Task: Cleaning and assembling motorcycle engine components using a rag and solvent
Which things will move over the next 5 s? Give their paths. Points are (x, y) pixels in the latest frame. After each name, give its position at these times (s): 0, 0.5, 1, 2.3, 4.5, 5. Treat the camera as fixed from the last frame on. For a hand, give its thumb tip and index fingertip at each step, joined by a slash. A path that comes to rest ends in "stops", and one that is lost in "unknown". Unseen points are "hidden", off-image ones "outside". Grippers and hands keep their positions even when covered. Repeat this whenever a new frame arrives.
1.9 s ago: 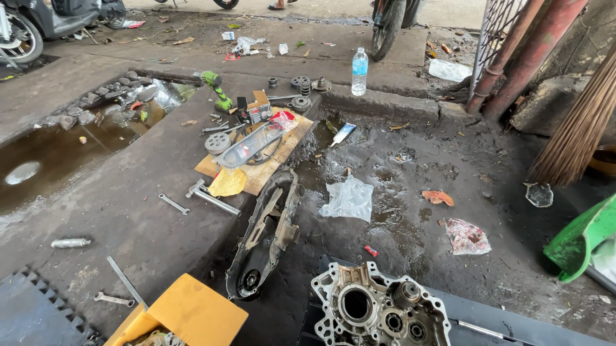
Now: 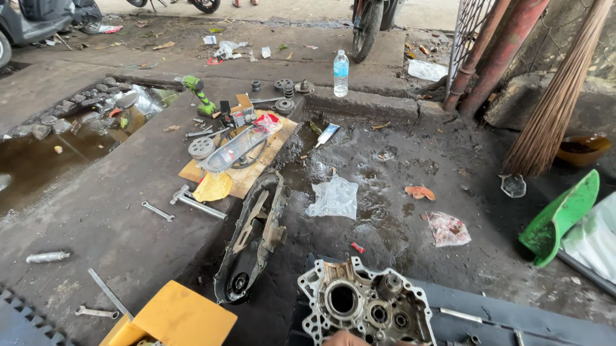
red and yellow rag: hidden hidden outside outside hidden (311, 343)

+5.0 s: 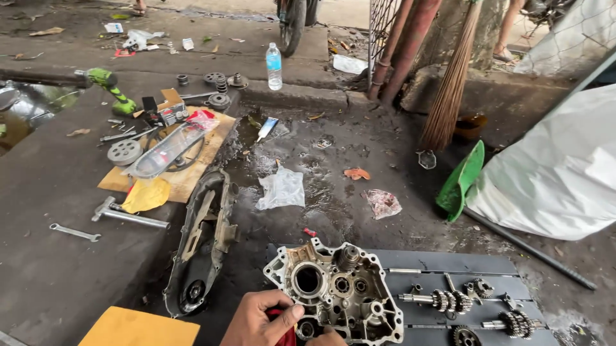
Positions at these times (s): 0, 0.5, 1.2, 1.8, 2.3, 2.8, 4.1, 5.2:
red and yellow rag: (283, 329) (283, 340) outside outside outside (286, 312) (400, 290) (454, 314)
left hand: (303, 304)/(294, 322) (303, 310)/(293, 324) (344, 341)/(341, 317) (346, 329)/(347, 314) (344, 334)/(341, 303) (294, 280)/(291, 271) (365, 306)/(361, 316) (464, 314)/(444, 241)

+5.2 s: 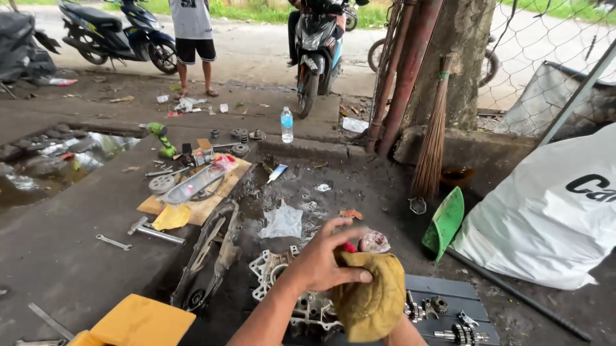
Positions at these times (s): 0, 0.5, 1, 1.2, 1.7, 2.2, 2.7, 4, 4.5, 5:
red and yellow rag: (371, 291) (443, 307) (537, 328) (399, 282) (330, 276) (329, 273) (369, 265) (323, 288) (323, 289) (358, 263)
left hand: (364, 277)/(361, 234) (310, 272)/(309, 261) (327, 304)/(324, 269) (339, 298)/(329, 256) (320, 272)/(319, 266) (343, 280)/(348, 277) (297, 268)/(290, 252) (260, 283)/(260, 280) (282, 299)/(265, 304) (260, 259)/(250, 261)
right hand: (359, 296)/(335, 306) (543, 294)/(535, 275) (488, 295)/(476, 270) (394, 275)/(381, 269) (357, 249)/(359, 240) (346, 292)/(335, 268) (367, 274)/(370, 252) (330, 294)/(332, 284) (331, 292)/(335, 284) (361, 254)/(365, 244)

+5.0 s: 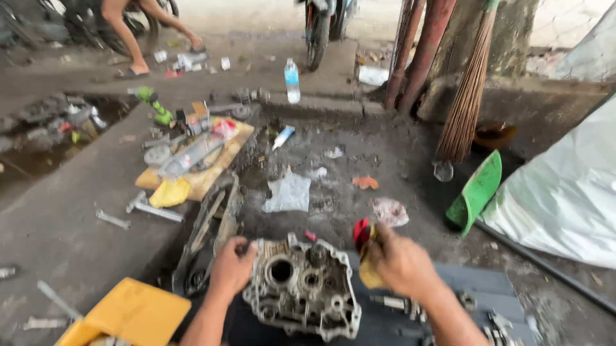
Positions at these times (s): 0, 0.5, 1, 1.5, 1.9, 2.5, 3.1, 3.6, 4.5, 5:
silver engine crankcase half: (302, 286) (301, 284) (297, 283) (300, 293) (293, 289) (251, 256) (177, 250) (154, 250) (159, 270) (189, 255)
red and yellow rag: (367, 252) (375, 288) (353, 317) (353, 328) (351, 327) (312, 270) (232, 269) (210, 273) (214, 308) (265, 260)
left hand: (256, 243)/(247, 242) (259, 253)/(234, 238) (254, 246)/(243, 255) (258, 245)/(244, 255) (238, 243)/(235, 243) (154, 244)/(156, 237) (139, 270)/(162, 257) (105, 308)/(148, 258) (109, 288)/(146, 248) (136, 271)/(166, 272)
right hand: (371, 243)/(377, 229) (375, 275)/(384, 275) (330, 289)/(347, 293) (329, 305)/(338, 292) (329, 313)/(337, 292) (290, 282)/(303, 257) (225, 274)/(223, 238) (203, 295)/(198, 254) (205, 310)/(201, 266) (259, 274)/(257, 228)

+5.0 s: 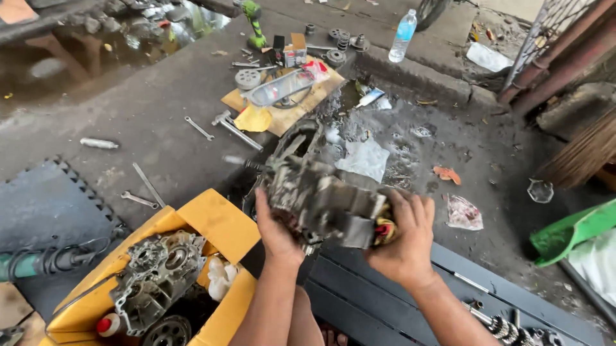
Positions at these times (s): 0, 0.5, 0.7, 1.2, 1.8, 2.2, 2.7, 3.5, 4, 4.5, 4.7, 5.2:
silver engine crankcase half: (322, 200) (392, 235) (398, 251) (404, 252) (394, 252) (395, 259) (405, 267) (400, 260) stops
red and yellow rag: (384, 229) (456, 284) (447, 298) (456, 297) (451, 299) (447, 310) (526, 338) (405, 299) (396, 300) (377, 285) (373, 288) (365, 274)
left hand: (261, 195)/(283, 206) (332, 194)/(334, 196) (347, 205)/(335, 225) (352, 211)/(344, 232) (344, 236)/(332, 225) (343, 244)/(349, 214) (377, 251)/(356, 208) (365, 248)/(340, 211) (357, 245)/(339, 212) stops
right hand: (372, 239)/(387, 196) (435, 272)/(452, 271) (433, 280)/(444, 278) (431, 284)/(442, 268) (428, 288)/(439, 272) (425, 291)/(444, 257) (504, 320)/(511, 313) (392, 309)/(411, 295) (392, 315)/(403, 305) (369, 309)/(381, 288) (366, 304)/(377, 288) (343, 300)/(359, 294)

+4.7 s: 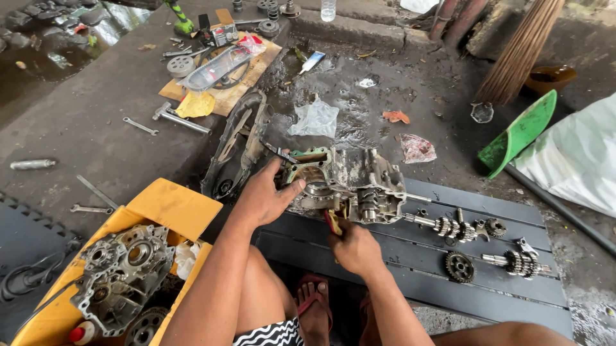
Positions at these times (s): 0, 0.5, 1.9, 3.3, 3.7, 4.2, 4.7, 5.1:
red and yellow rag: (334, 222) (320, 209) (330, 211) (335, 217) (320, 210) (300, 211) (306, 228) (309, 212)
right hand: (329, 238)/(339, 223) (303, 237)/(319, 229) (313, 237)/(324, 225) (326, 246)/(341, 218) (306, 242)/(322, 211) (294, 242)/(301, 233) (301, 248)/(310, 225) (299, 234)/(309, 210)

